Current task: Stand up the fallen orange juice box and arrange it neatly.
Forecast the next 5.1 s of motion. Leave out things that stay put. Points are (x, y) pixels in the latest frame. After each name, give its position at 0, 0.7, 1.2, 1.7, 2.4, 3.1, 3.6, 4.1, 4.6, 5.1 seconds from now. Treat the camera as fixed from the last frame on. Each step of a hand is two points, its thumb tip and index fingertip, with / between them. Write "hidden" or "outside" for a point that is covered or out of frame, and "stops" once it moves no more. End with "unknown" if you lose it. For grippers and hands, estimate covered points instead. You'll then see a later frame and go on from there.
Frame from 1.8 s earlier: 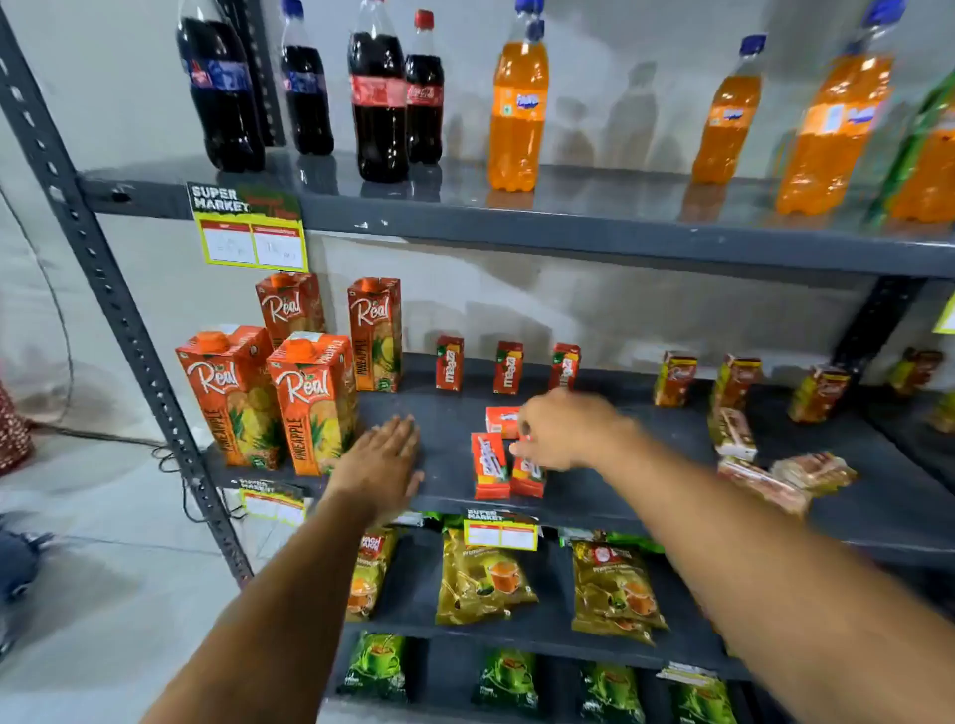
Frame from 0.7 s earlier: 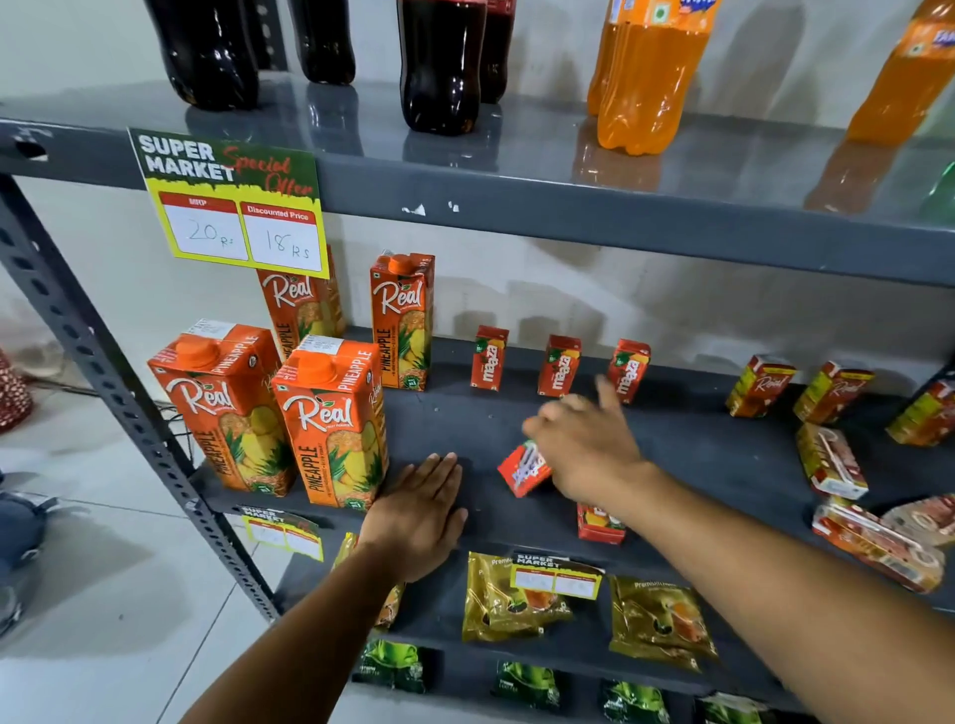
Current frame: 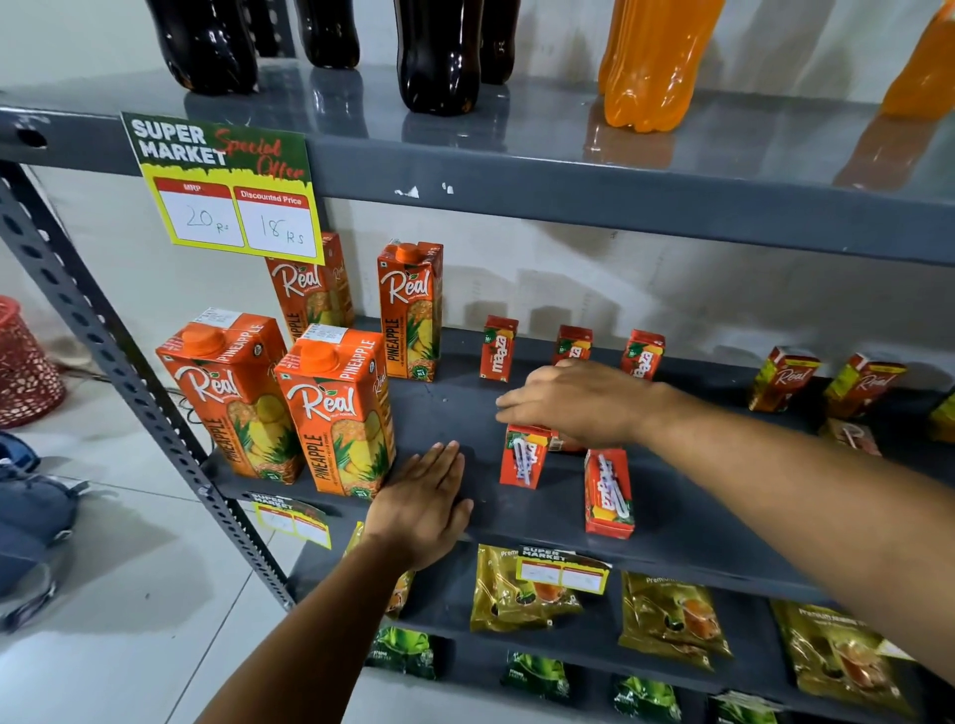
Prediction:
small orange Maaza juice box: (524, 455) (532, 454) (539, 444) stops
small orange Maaza juice box: (607, 491) (607, 491) (607, 491) (607, 479) (633, 473) (625, 447) stops
small orange Maaza juice box: (566, 442) (566, 442) (566, 442) (566, 442) (566, 442) (566, 442) (587, 424) (696, 435) (714, 447) (716, 455)
right hand: (547, 425)/(496, 410) (520, 433)/(541, 416) (513, 402)/(566, 409) (578, 522)/(625, 476) (640, 457)/(603, 441) (623, 376)/(626, 373) (600, 411)/(601, 416) (733, 445)/(698, 415) (734, 437)/(694, 406) (688, 409)/(740, 443)

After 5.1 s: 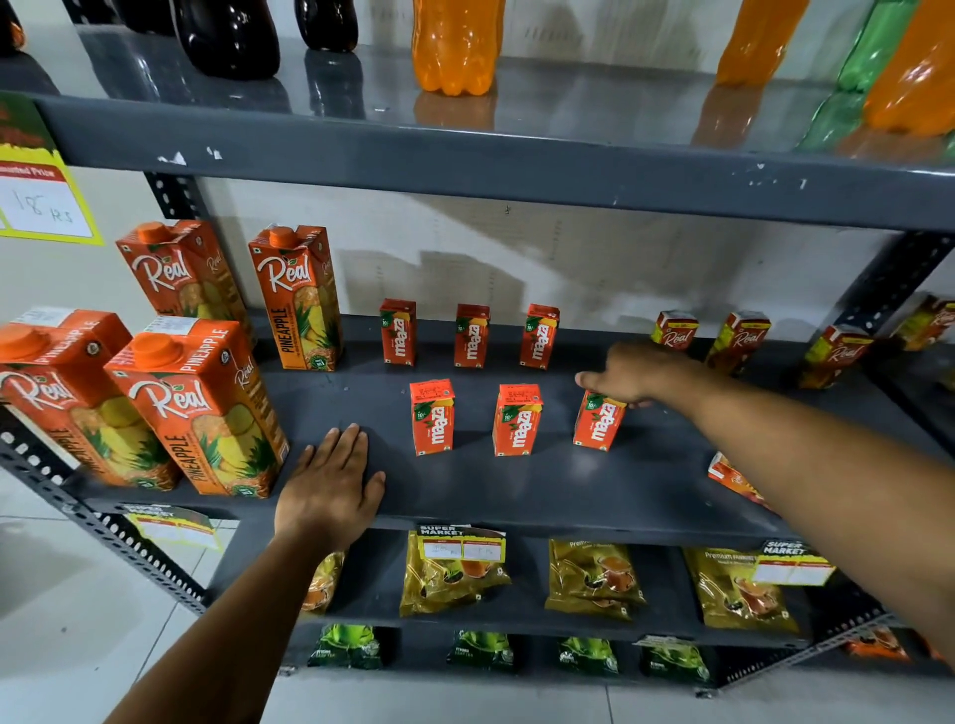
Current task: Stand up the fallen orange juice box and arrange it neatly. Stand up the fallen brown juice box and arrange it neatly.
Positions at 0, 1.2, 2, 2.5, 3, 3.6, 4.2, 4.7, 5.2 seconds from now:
small brown Real juice box: hidden (754, 409) (730, 423) (716, 411) stops
small brown Real juice box: (821, 458) (821, 458) (821, 458) (821, 458) (821, 458) (800, 414) (778, 411) (777, 410) (796, 408)
left hand: (377, 468)/(358, 425) (674, 488)/(650, 443) stops
right hand: (573, 376)/(620, 404) (723, 426)/(741, 403) (720, 411)/(697, 398) (707, 407)/(708, 375) (796, 418)/(766, 392) (826, 422)/(794, 389) (803, 413)/(757, 363) (763, 395)/(799, 385) (815, 401)/(823, 385)

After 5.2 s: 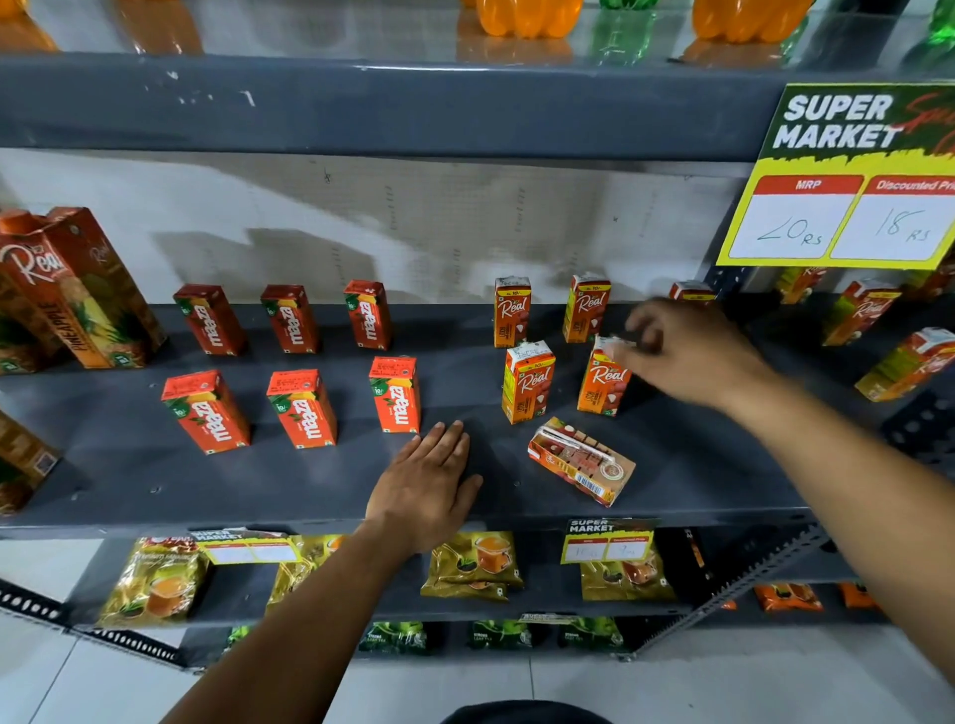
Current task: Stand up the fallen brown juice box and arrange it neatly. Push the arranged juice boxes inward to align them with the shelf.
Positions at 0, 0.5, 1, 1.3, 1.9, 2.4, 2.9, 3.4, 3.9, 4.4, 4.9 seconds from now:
small brown Real juice box: (527, 382) (527, 382) (527, 382) (527, 382) (527, 382) (527, 382) (527, 382) (527, 382) (535, 381) (563, 377) (567, 376)
small brown Real juice box: (580, 460) (622, 440) (682, 395) (684, 389) (676, 386) (720, 361) (683, 380) (680, 380) (664, 381) (649, 381) (651, 382)
left hand: (479, 472)/(467, 425) (477, 475)/(464, 427) (478, 475)/(465, 428) (478, 475)/(465, 428) (477, 476)/(465, 428) (478, 474)/(466, 427) (478, 475)/(466, 427) (480, 476)/(464, 426) (549, 422)/(537, 391) (578, 417)/(564, 376) (598, 417)/(581, 370)
right hand: (597, 370)/(621, 350) (642, 474)/(633, 415) (722, 370)/(661, 351) (707, 386)/(663, 331) (711, 387)/(696, 362) (704, 365)/(697, 364) (669, 408)/(679, 374) (681, 421)/(680, 386) (656, 406)/(661, 367) (633, 414)/(637, 373) (616, 418)/(622, 381)

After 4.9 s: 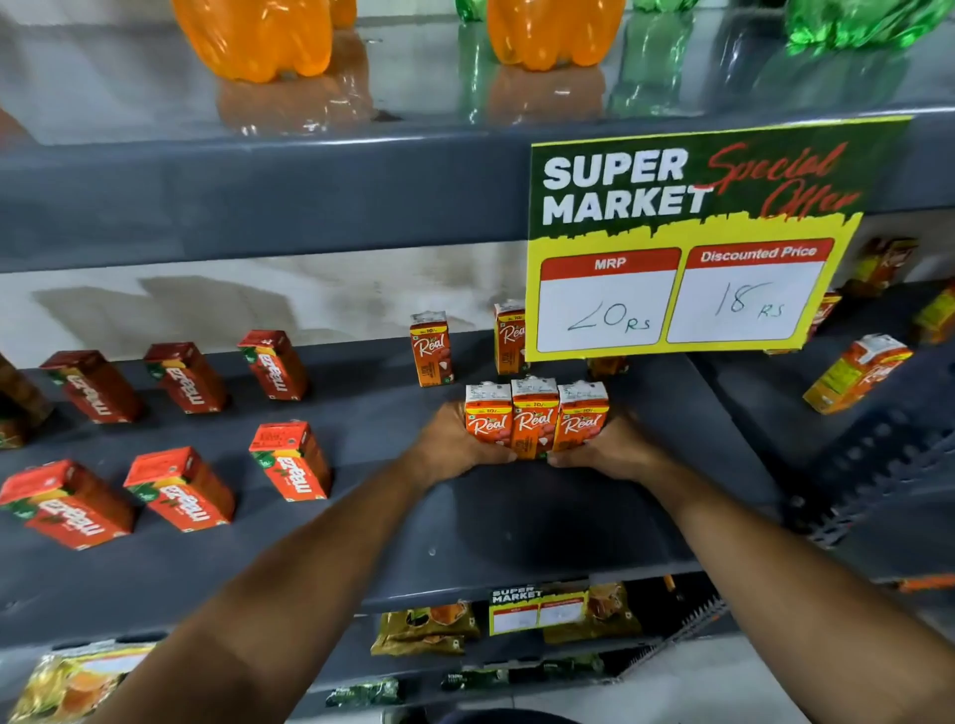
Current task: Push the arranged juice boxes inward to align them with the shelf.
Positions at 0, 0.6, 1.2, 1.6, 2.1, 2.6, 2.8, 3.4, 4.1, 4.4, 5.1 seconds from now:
small orange Maaza juice box: (67, 503) (67, 503) (67, 503) (67, 503) (67, 503) (67, 503) (67, 503) (70, 503) (155, 485) (85, 549) (64, 571)
small orange Maaza juice box: (181, 488) (181, 488) (181, 488) (181, 488) (181, 488) (181, 488) (181, 488) (181, 488) (179, 486) (121, 549) (98, 572)
small orange Maaza juice box: (291, 460) (291, 460) (291, 460) (291, 460) (291, 460) (291, 460) (291, 460) (297, 460) (239, 477) (194, 538) (174, 558)
small brown Real juice box: (488, 418) (530, 478) (544, 506) (543, 508) (543, 505) (550, 521) stops
small brown Real juice box: (534, 417) (583, 474) (600, 503) (600, 503) (602, 505) (609, 516) (609, 516) (609, 516) hidden hidden hidden
small brown Real juice box: (580, 417) (636, 473) (656, 498) (656, 498) (657, 499) (664, 505) (664, 505) (664, 505) hidden hidden hidden
left hand: (522, 463)/(508, 406) (560, 528)/(542, 471) (584, 561)/(563, 505) (583, 561)/(554, 499) (583, 566)/(556, 497) (444, 668)/(387, 543) (256, 715)/(188, 648) (73, 548)/(40, 467) (141, 532)/(150, 473) (77, 609)/(96, 530) (64, 634)/(56, 549)
right hand: (541, 464)/(555, 413) (593, 534)/(589, 477) (613, 562)/(609, 503) (614, 560)/(609, 504) (619, 565)/(618, 512) (708, 600)/(727, 503) (642, 700)/(650, 676) (280, 520)/(321, 407) (206, 532)/(218, 475) (144, 596)/(169, 538) (124, 623)/(140, 544)

